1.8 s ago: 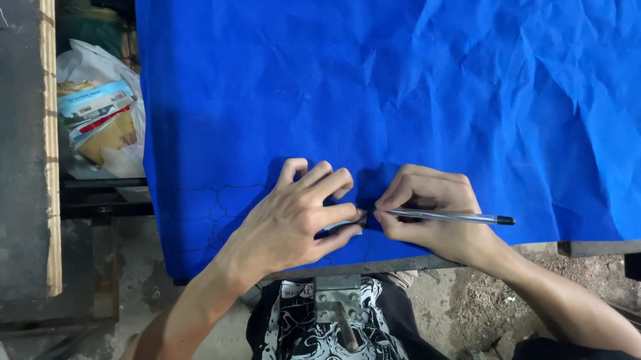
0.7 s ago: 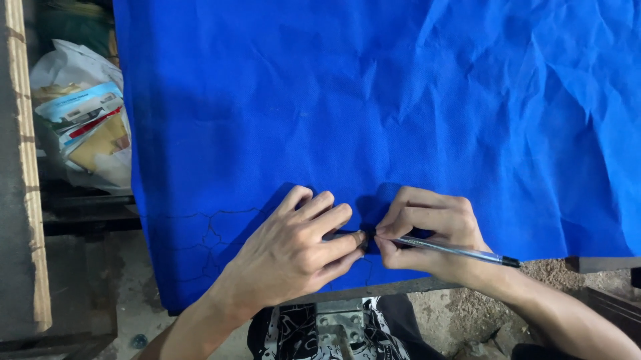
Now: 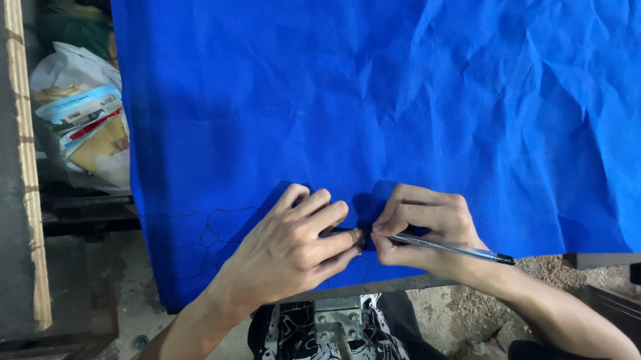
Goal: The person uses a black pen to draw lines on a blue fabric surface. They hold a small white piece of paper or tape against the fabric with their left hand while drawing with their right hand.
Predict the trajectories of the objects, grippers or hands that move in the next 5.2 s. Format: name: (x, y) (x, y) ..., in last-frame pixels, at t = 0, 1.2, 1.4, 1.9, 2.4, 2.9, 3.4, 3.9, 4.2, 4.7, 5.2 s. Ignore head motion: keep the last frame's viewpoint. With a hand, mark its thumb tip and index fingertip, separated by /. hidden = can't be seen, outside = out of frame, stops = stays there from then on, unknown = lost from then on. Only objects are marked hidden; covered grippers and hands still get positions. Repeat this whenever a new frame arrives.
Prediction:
clear ballpoint pen with black end: (444, 247) (450, 249) (440, 244) (447, 248) (465, 231) (450, 237) (436, 242) (434, 244) (436, 245) (424, 239) (419, 236)
right hand: (370, 232)/(389, 241) (375, 231)/(397, 243) (367, 232)/(388, 239) (373, 230)/(397, 242) (390, 220)/(408, 228) (379, 233)/(388, 232) (369, 231)/(383, 237) (366, 231)/(381, 239) (367, 233)/(386, 244) (364, 234)/(365, 225) (360, 235)/(366, 233)

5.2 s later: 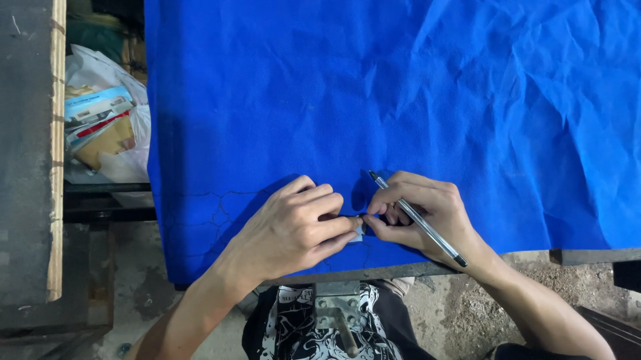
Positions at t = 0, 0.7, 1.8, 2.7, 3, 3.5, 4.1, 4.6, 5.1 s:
clear ballpoint pen with black end: (417, 218) (417, 220) (416, 220) (446, 206) (423, 198) (417, 196) (420, 193) (419, 205) (411, 207)
left hand: (356, 230)/(351, 223) (351, 229)/(342, 200) (352, 226)/(344, 182) (361, 223)/(348, 166) stops
right hand: (363, 218)/(369, 215) (363, 219)/(373, 217) (364, 217)/(372, 216) (392, 195)/(364, 203) (373, 192)/(362, 216) (370, 187)/(361, 215) (362, 211)/(362, 210) (357, 214)/(371, 216) (353, 216)/(364, 215)

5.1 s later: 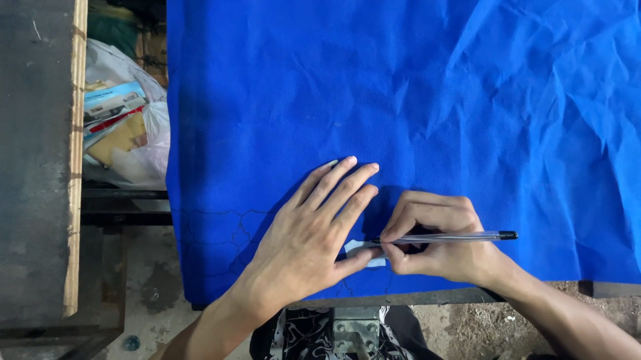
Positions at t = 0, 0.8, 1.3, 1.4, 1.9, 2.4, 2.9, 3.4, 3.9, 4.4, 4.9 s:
clear ballpoint pen with black end: (445, 237) (446, 241) (452, 242) (452, 240) (458, 242) stops
right hand: (380, 242)/(393, 242) (380, 239)/(394, 244) (380, 241)/(399, 246) (381, 241)/(398, 243) (386, 237)/(405, 244) (389, 237)/(406, 244) (390, 235)/(409, 242) (385, 239)/(403, 245) (391, 233)/(411, 241) (391, 232)/(411, 241) (387, 236)/(406, 243)

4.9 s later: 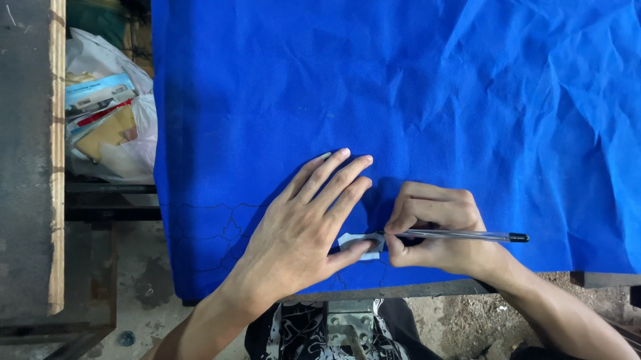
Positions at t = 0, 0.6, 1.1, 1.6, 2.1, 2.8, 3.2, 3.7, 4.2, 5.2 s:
clear ballpoint pen with black end: (453, 235) (461, 224) (428, 231) (423, 234) (429, 233) (427, 239) (426, 240) (434, 232) (427, 236) (425, 239)
left hand: (376, 240)/(368, 182) (379, 242)/(368, 183) (380, 243)/(369, 177) (379, 244)/(369, 175) (380, 243)/(370, 175) (377, 249)/(372, 173) (362, 242)/(375, 176) stops
right hand: (380, 228)/(400, 236) (390, 221)/(408, 228) (363, 235)/(374, 239) (357, 238)/(368, 237) (363, 234)/(377, 238) (359, 242)/(374, 241) (359, 243)/(375, 244) (367, 230)/(384, 236) (362, 236)/(376, 240) (359, 239)/(372, 242)

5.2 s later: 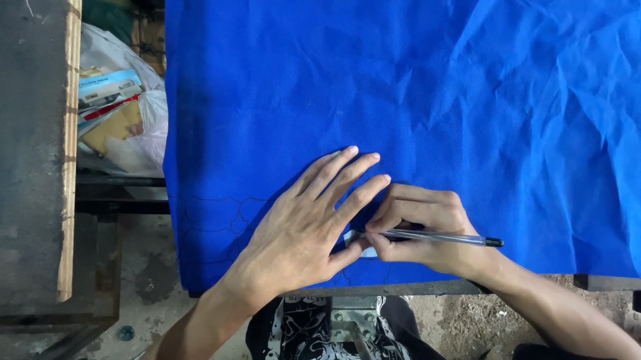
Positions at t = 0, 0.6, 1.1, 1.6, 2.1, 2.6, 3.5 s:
clear ballpoint pen with black end: (432, 236) (434, 238) (443, 239) (450, 242) (445, 237) (441, 240) (434, 241)
right hand: (365, 234)/(379, 238) (367, 234)/(381, 241) (371, 232)/(386, 241) (379, 231)/(397, 240) (377, 232)/(393, 238) (372, 235)/(386, 241) (368, 241)/(378, 243)

